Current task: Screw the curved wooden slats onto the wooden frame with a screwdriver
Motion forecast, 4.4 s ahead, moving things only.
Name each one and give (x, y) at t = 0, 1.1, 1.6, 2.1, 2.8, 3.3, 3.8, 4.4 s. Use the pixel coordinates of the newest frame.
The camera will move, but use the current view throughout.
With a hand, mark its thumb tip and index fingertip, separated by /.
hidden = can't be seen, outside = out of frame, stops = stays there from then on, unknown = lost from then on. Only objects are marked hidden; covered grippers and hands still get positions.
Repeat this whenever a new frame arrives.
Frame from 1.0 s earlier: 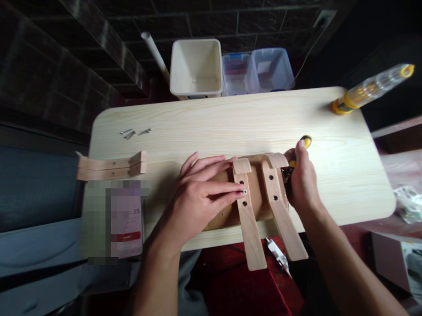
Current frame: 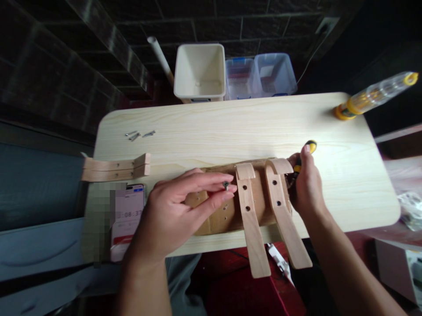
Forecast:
small metal screw: (226, 186) (236, 193) (243, 188) (245, 188) hidden hidden hidden hidden
left hand: (228, 195)/(232, 184) (238, 198)/(242, 192) (242, 191)/(247, 189) (243, 189)/(250, 187) (243, 188)/(250, 186) (241, 187)/(251, 186) (244, 188)/(252, 187) (244, 187)/(252, 186)

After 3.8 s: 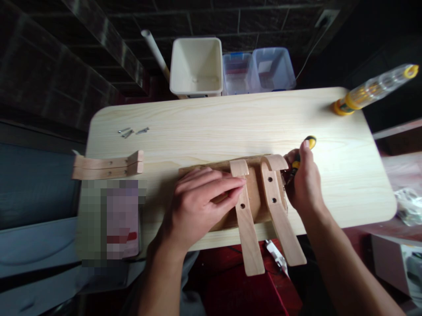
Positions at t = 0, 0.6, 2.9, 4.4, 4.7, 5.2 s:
yellow and black screwdriver: (297, 162) (296, 162) (417, 253) (291, 191) (289, 190) (277, 186)

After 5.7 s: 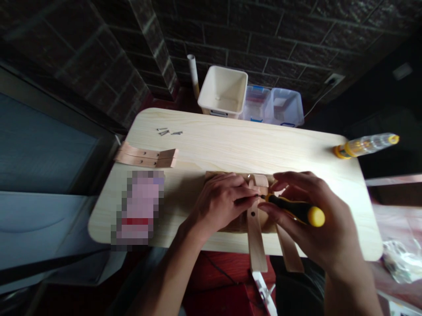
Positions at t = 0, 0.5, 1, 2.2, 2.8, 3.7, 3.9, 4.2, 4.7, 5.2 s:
yellow and black screwdriver: (293, 208) (285, 201) (281, 198) (279, 196) (277, 198) (282, 193) stops
right hand: (265, 208)/(273, 181) (281, 214)/(282, 183) (277, 207)/(287, 181) (274, 205)/(278, 181) (271, 207)/(272, 185) (288, 206)/(283, 172) (287, 205)/(284, 176) (291, 210)/(289, 176) (292, 209)/(290, 180) (293, 208)/(293, 179)

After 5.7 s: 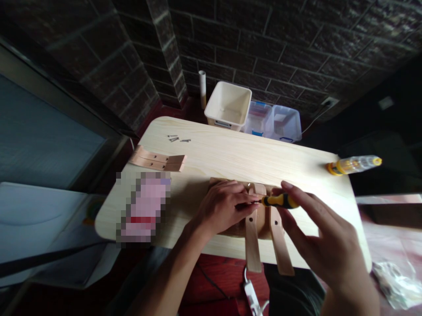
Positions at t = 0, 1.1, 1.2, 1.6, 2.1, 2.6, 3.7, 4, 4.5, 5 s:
right hand: (286, 214)/(285, 186) (281, 213)/(281, 187) (282, 213)/(284, 186) (283, 212)/(283, 187) (282, 216)/(282, 190) (280, 213)/(279, 189) (286, 218)/(282, 200) (286, 216)/(286, 199) (287, 216)/(290, 200) (286, 218)/(288, 206)

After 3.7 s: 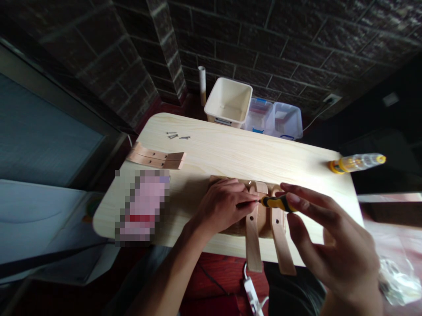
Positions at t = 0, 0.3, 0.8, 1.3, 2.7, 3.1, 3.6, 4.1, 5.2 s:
right hand: (288, 217)/(285, 198) (289, 215)/(290, 198) (289, 215)/(293, 199) (288, 217)/(291, 205) (286, 218)/(291, 204) (290, 219)/(298, 205) (287, 217)/(290, 202) stops

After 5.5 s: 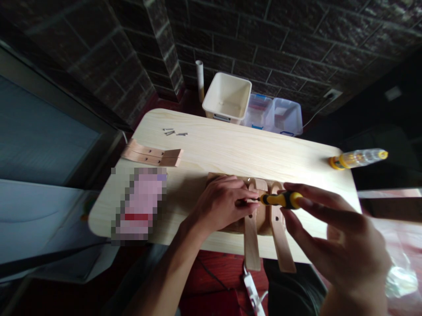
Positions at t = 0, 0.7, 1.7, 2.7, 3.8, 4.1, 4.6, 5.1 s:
right hand: (286, 211)/(291, 200) (286, 215)/(284, 206) (289, 217)/(290, 207) (294, 210)/(294, 201) (289, 213)/(289, 201) (290, 214)/(287, 206) stops

